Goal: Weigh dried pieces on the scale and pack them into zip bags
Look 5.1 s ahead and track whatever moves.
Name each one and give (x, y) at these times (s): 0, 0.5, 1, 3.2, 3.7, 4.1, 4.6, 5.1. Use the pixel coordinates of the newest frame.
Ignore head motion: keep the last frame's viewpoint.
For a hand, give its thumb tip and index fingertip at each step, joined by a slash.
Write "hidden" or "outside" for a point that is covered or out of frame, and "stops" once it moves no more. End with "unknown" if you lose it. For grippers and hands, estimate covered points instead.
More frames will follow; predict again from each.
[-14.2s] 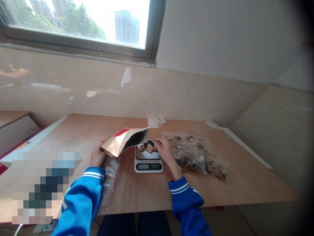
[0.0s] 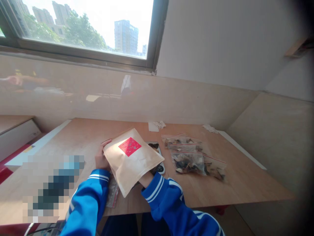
brown paper pouch with red label: (132, 159) (129, 157) hidden (135, 157) (131, 154) (130, 151) (121, 134) (126, 139)
small bunch of tan dried peel: hidden hidden hidden hidden hidden hidden (151, 146) (154, 154)

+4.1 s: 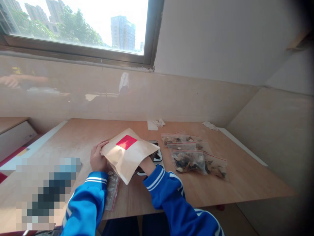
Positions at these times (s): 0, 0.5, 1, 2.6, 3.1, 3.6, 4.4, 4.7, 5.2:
brown paper pouch with red label: (129, 152) (119, 134) (124, 139) (122, 155) (118, 152) (119, 149) (108, 133) (102, 126) (104, 125)
small bunch of tan dried peel: hidden (150, 147) (153, 154) stops
small dried peel piece: hidden hidden hidden hidden hidden hidden (158, 144) (163, 151) (157, 152)
left hand: (108, 150)/(108, 143) (105, 150)/(103, 144) (106, 151)/(106, 143) (105, 149)/(104, 141) (102, 149)/(102, 143) (104, 150)/(103, 143) (109, 148)/(104, 150) stops

